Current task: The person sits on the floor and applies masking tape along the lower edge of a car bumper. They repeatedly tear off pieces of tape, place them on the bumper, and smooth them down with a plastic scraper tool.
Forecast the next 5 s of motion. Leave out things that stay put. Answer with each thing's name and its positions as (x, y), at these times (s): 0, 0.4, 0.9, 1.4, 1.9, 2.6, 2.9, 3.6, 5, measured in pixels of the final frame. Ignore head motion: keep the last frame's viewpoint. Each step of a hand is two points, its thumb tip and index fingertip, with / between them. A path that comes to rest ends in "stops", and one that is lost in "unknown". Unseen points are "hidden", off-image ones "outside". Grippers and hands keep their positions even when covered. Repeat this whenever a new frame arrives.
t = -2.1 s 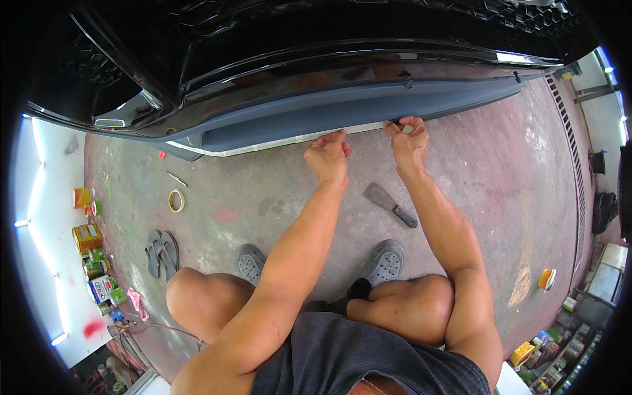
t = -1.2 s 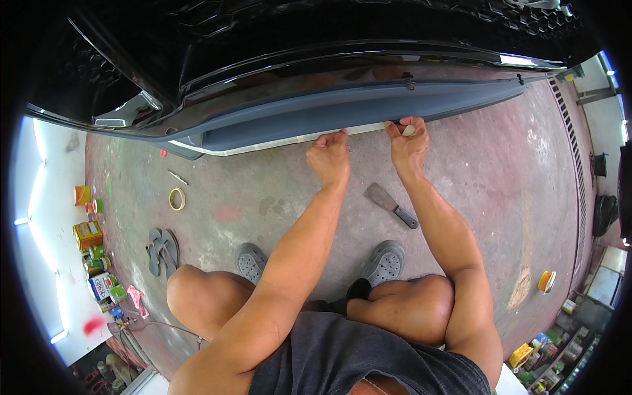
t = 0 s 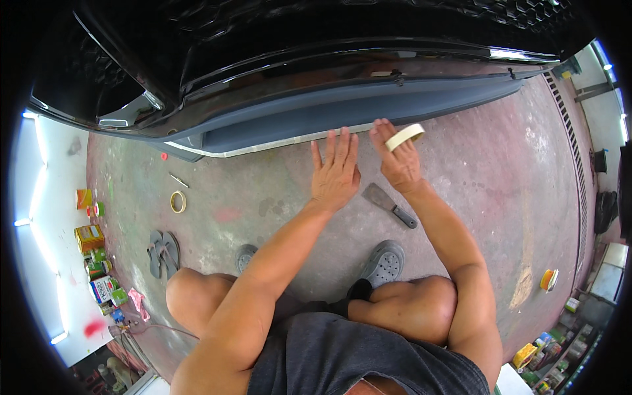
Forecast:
roll of cream masking tape: (405, 137) (413, 143) (422, 162) (411, 194) (415, 150) (403, 127) (406, 123) (452, 121) (399, 166)
scraper with dark handle: (388, 204) (388, 204) (388, 204) (386, 203) (376, 167) (362, 141) (363, 138) (411, 129) (391, 195)
left hand: (352, 166)/(353, 136) (332, 170)/(345, 142) (373, 162)/(396, 134) (338, 166)/(345, 138) (322, 174)/(330, 146) (327, 173)/(329, 142) (330, 170)/(333, 140) (323, 164)/(341, 137) (390, 181)/(390, 160)
right hand: (385, 148)/(373, 128) (398, 159)/(388, 134) (400, 174)/(395, 159) (394, 215)/(394, 206) (395, 171)/(377, 157) (386, 147)/(364, 132) (388, 143)/(366, 129) (436, 134)/(415, 120) (401, 189)/(411, 145)

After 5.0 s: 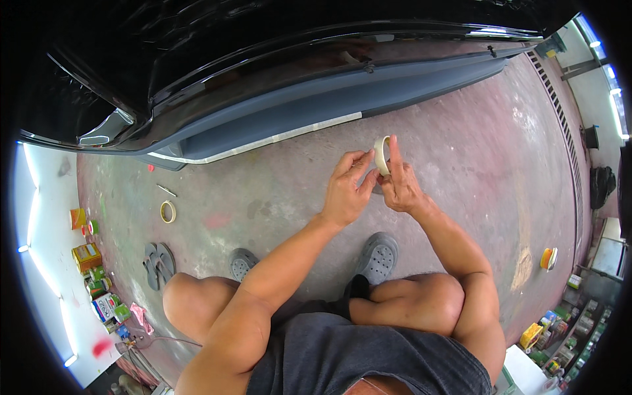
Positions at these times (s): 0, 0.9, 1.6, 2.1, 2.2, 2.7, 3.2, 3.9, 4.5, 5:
roll of cream masking tape: (383, 156) (381, 158) (369, 171) (374, 166) (375, 165) (380, 160) (398, 144) (388, 150) (381, 153) (381, 149)
strip of masking tape: hidden (360, 159) (349, 162) (344, 161) (341, 159) (342, 158) (361, 186) (341, 165) (332, 142) (353, 139)
left hand: (374, 173)/(373, 151) (349, 158)/(348, 160) (362, 168)/(337, 154) (359, 166)/(335, 152) (358, 163)/(335, 149) (361, 159)/(333, 150) (376, 180)/(352, 181) (361, 170)/(331, 150) (332, 141)/(305, 129) (347, 142)/(325, 130)
right hand: (388, 179)/(394, 134) (382, 174)/(381, 135) (373, 176)/(368, 144) (372, 176)/(364, 180) (371, 175)/(366, 179) (373, 175)/(379, 141) (384, 170)/(393, 140) (370, 177)/(371, 177) (391, 155)/(397, 122) (380, 152)/(372, 147)

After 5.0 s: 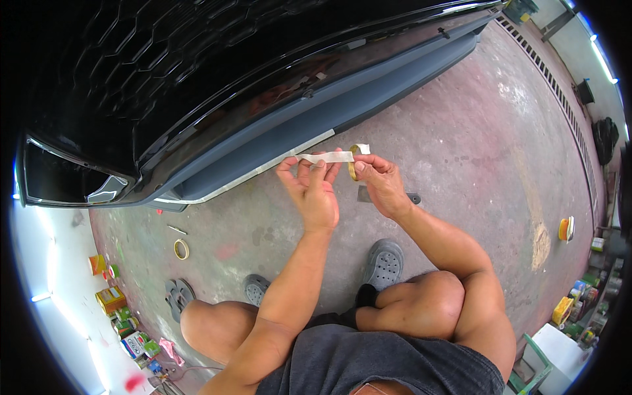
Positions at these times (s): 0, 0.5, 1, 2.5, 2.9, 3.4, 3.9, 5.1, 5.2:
roll of cream masking tape: (358, 161) (382, 137) (376, 135) (374, 138) (375, 134) hidden hidden (371, 138) (371, 138)
strip of masking tape: (328, 157) (347, 147) (348, 133) (345, 132) stops
left hand: (320, 162)/(299, 155) (323, 155)/(323, 157) (329, 141)/(312, 147) (327, 142)/(310, 152) (326, 140)/(309, 151) (327, 139)/(311, 148) (325, 140)/(308, 150) stops
right hand: (357, 165)/(350, 161) (370, 143)/(367, 147) (368, 127)/(370, 133) (366, 122)/(365, 125) (365, 118)/(365, 119) (367, 115)/(367, 119) (364, 116)/(367, 121) (360, 123)/(361, 130) (361, 123)/(361, 128)

